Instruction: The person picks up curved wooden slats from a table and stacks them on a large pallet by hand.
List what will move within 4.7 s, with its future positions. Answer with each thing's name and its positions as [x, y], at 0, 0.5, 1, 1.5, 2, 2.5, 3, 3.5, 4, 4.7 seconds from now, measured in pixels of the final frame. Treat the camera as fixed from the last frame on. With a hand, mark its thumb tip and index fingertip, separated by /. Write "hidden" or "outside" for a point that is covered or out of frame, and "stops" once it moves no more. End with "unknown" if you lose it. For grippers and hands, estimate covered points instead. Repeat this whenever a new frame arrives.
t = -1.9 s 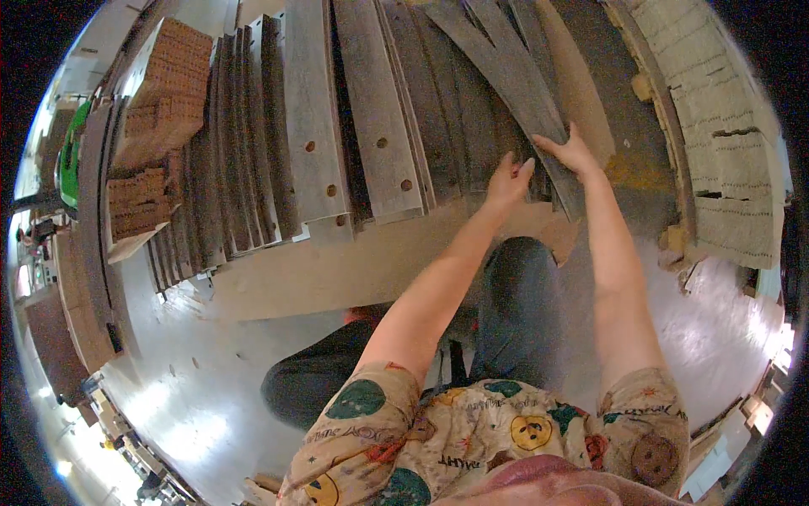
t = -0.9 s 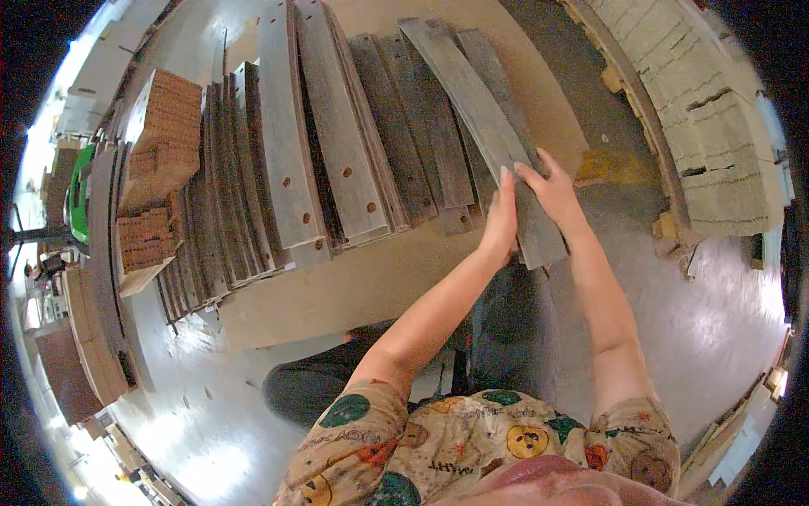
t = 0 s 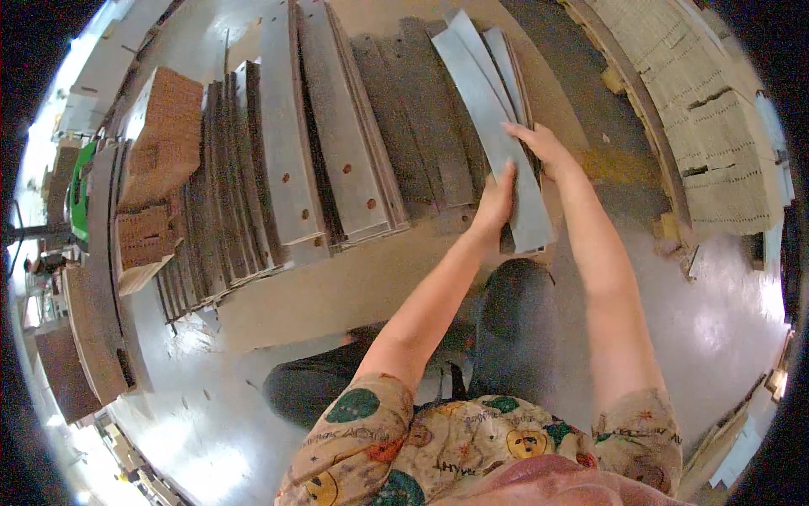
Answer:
bundle of plain grey curved slats: [493, 126] [475, 129] [467, 104] [520, 44] [460, 91] [389, 126] [389, 125] [389, 125] [389, 125] hidden
small bunch of dark grey curved slats: hidden hidden hidden [440, 76] [440, 76] [440, 76] [440, 76] [456, 112] [448, 112] [421, 124]
left hand: [506, 163]/[520, 171] [503, 221]/[460, 194] [488, 191]/[468, 133] [516, 214]/[462, 148] [486, 232]/[445, 183] [431, 228]/[425, 227] [416, 224]/[421, 228] [394, 324]/[397, 323] [411, 319]/[416, 313] [400, 325]/[402, 318]
right hand: [508, 129]/[514, 132] [479, 149]/[479, 147] [465, 173]/[482, 99] [489, 215]/[499, 148] [461, 104]/[465, 116] [374, 96]/[395, 102] [394, 94]/[411, 84] [457, 140]/[486, 117] [452, 122]/[476, 118] [423, 107]/[436, 101]

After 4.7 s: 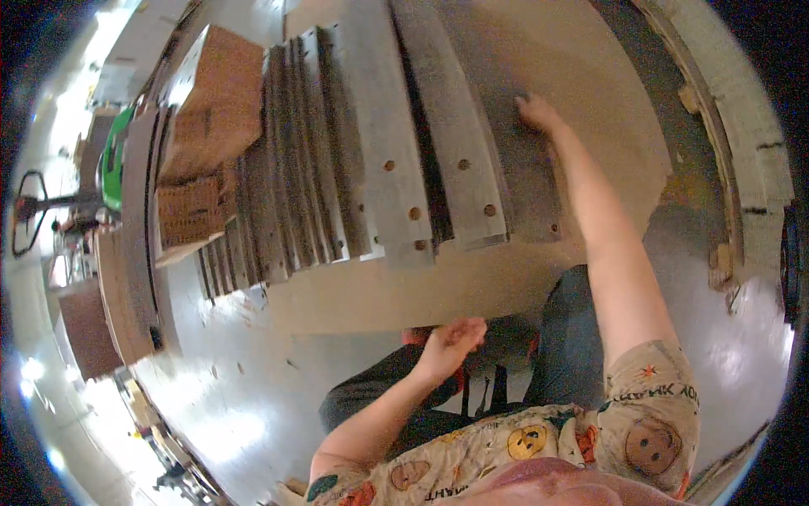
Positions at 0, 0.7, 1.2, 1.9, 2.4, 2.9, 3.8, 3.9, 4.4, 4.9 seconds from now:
small bunch of dark grey curved slats: [521, 120] [495, 135] [452, 95] [448, 51] [448, 51] [448, 51] hidden hidden hidden hidden
stack of grey curved slats with holes: [379, 101] [392, 118] [393, 105] [391, 87] stops
bundle of grey curved slats with holes: hidden hidden hidden hidden hidden [138, 228] [150, 232] [150, 231] [175, 231] [183, 219]
bundle of grey curved slats with holes: hidden hidden hidden hidden [139, 250] [139, 250] [132, 243] [131, 242] [134, 243] [117, 244]
left hand: [480, 332]/[479, 323] [385, 142]/[413, 143] [397, 154]/[398, 149] [396, 401]/[380, 398] [421, 427]/[410, 425] [173, 351]/[185, 360] [147, 309]/[157, 302] [145, 310]/[156, 303] [152, 322]/[166, 304] [125, 318]/[146, 280]
right hand: [513, 99]/[523, 94] [482, 94]/[477, 95] [482, 105]/[453, 124] [595, 48]/[593, 34] [280, 354]/[270, 324] [234, 442]/[259, 428] [143, 275]/[167, 261] [142, 275]/[167, 261] [151, 287]/[167, 281] [132, 285]/[149, 280]

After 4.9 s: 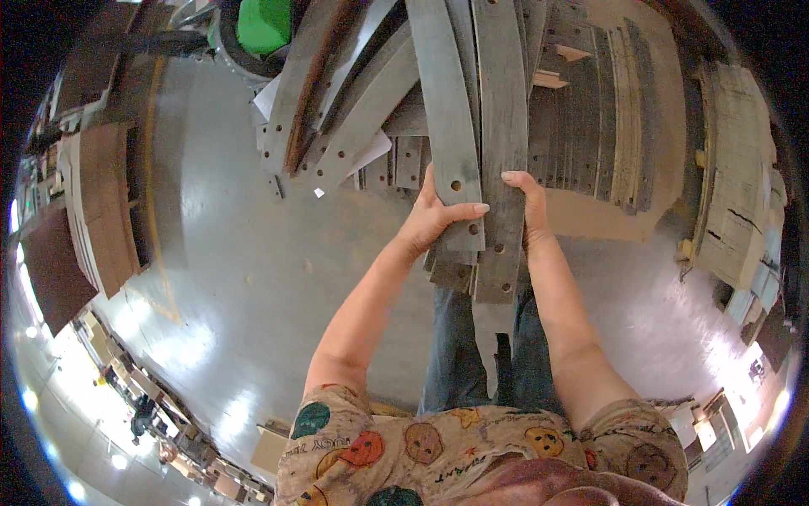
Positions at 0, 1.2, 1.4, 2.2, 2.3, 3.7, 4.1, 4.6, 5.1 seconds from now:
bundle of grey curved slats with holes: [445, 101] [697, 177] [685, 162] [650, 135] [639, 127] [639, 149] [639, 149] [639, 149] hidden
bundle of grey curved slats with holes: [503, 120] [696, 199] [685, 186] [628, 159] [632, 159] [614, 147] [619, 132] [619, 132] hidden
left hand: [485, 211]/[457, 163] [702, 248]/[690, 224] [687, 219]/[673, 195] [653, 208]/[636, 183] [643, 203]/[625, 176] [600, 273]/[591, 270] [569, 315]/[559, 314] [489, 340]/[485, 348] [277, 120]/[274, 131]
right hand: [513, 175]/[486, 167] [692, 234]/[681, 228] [684, 208]/[672, 201] [646, 156]/[641, 157] [635, 155]/[629, 154] [634, 146]/[632, 139] [639, 148]/[639, 137] [649, 194]/[641, 189] [382, 74]/[385, 87]

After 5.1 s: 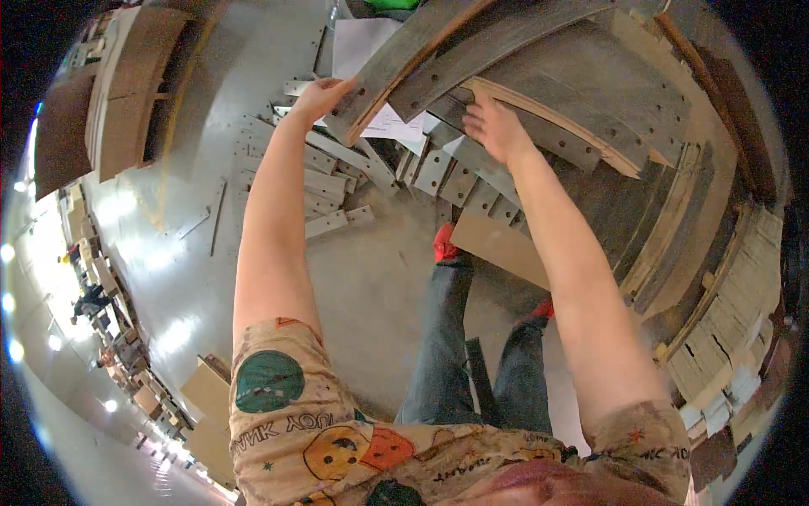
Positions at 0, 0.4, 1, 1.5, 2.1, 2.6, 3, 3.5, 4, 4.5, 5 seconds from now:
bundle of grey slats with brown edges: [404, 51] [415, 68] [511, 108] [678, 306] [686, 307] [690, 312] [673, 269] [666, 271] [674, 235] stops
thin bunch of grey curved slats with holes: [493, 40] [495, 70] [617, 171] [686, 321] [665, 248] [679, 273] hidden hidden hidden hidden hidden
left hand: [356, 78]/[345, 86] [401, 98]/[404, 113] [500, 229]/[479, 196] [590, 402]/[581, 359] [642, 387]/[630, 362] [661, 362]/[653, 337] [658, 315]/[656, 303] [664, 259]/[642, 218] [615, 307]/[601, 297] [443, 400]/[447, 405] [470, 423]/[467, 419]
right hand: [485, 87]/[476, 97] [471, 86]/[473, 83] [612, 230]/[604, 229] [667, 355]/[660, 356] [662, 272]/[655, 273] [692, 300]/[679, 292] [689, 255]/[680, 245] [679, 246]/[669, 243] [650, 318]/[649, 313] [602, 338]/[604, 324] [622, 338]/[625, 331]

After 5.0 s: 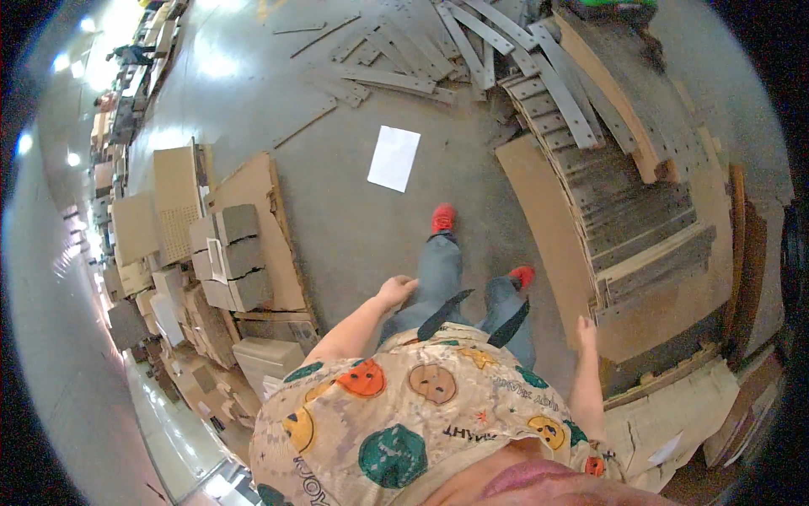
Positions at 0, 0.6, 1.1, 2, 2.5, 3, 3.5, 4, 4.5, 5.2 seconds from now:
gathered bunch of grey curved slats: [386, 80] [386, 80] [386, 80] [396, 90] [376, 82] [342, 91] [347, 105] [331, 95] [347, 58] [415, 58]
single grey curved slat with holes: [305, 124] [305, 124] [305, 124] [314, 128] [327, 103] [325, 95] [332, 99] [320, 89] [338, 55] [404, 56]
left hand: [416, 283]/[411, 286] [324, 144]/[324, 152] [299, 135]/[303, 146] [322, 120]/[319, 132] [341, 103]/[328, 113] [335, 101]/[335, 107] [336, 101]/[340, 109] [318, 90]/[329, 96] [335, 50]/[351, 57] [409, 52]/[416, 59]
right hand: [577, 315]/[578, 318] [467, 205]/[477, 208] [379, 98]/[385, 92] [413, 104]/[416, 89] [386, 94]/[391, 81] [341, 94]/[354, 85] [342, 106]/[359, 103] [326, 95]/[345, 88] [333, 81]/[360, 58] [526, 119]/[544, 121]

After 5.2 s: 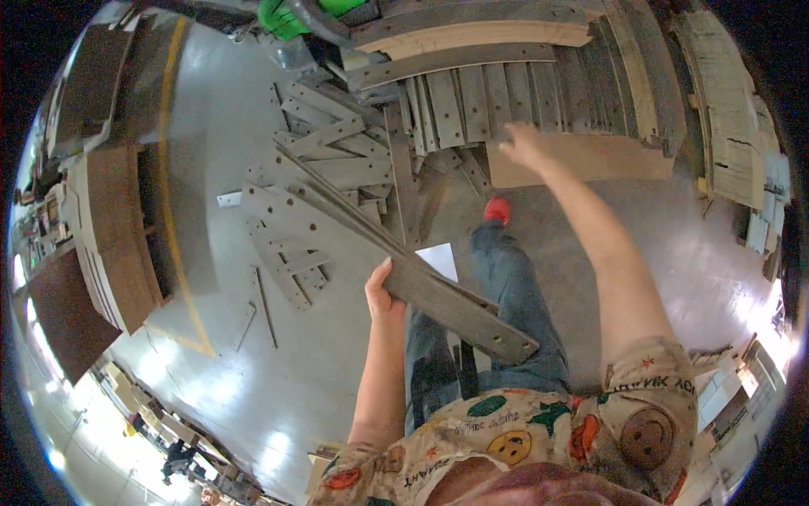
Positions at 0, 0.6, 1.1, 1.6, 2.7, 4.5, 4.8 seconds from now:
gathered bunch of grey curved slats: [386, 253] [451, 225] [479, 197] [607, 160] [753, 121] [657, 107] [659, 107]
single grey curved slat with holes: [386, 271] [455, 241] [480, 212] [598, 162] [759, 135] hidden hidden
dark grey curved slat with holes: [453, 58] [458, 60] [483, 113] [616, 152] [742, 101] [667, 107] [667, 111]
left hand: [383, 264]/[395, 256] [450, 236]/[456, 228] [470, 198]/[476, 190] [613, 179]/[602, 166] unknown
right hand: [501, 146]/[506, 124] [507, 62]/[496, 49] [542, 141]/[540, 136] [633, 259]/[638, 223] [725, 202]/[714, 186] [658, 74]/[645, 77] [659, 80]/[654, 85]

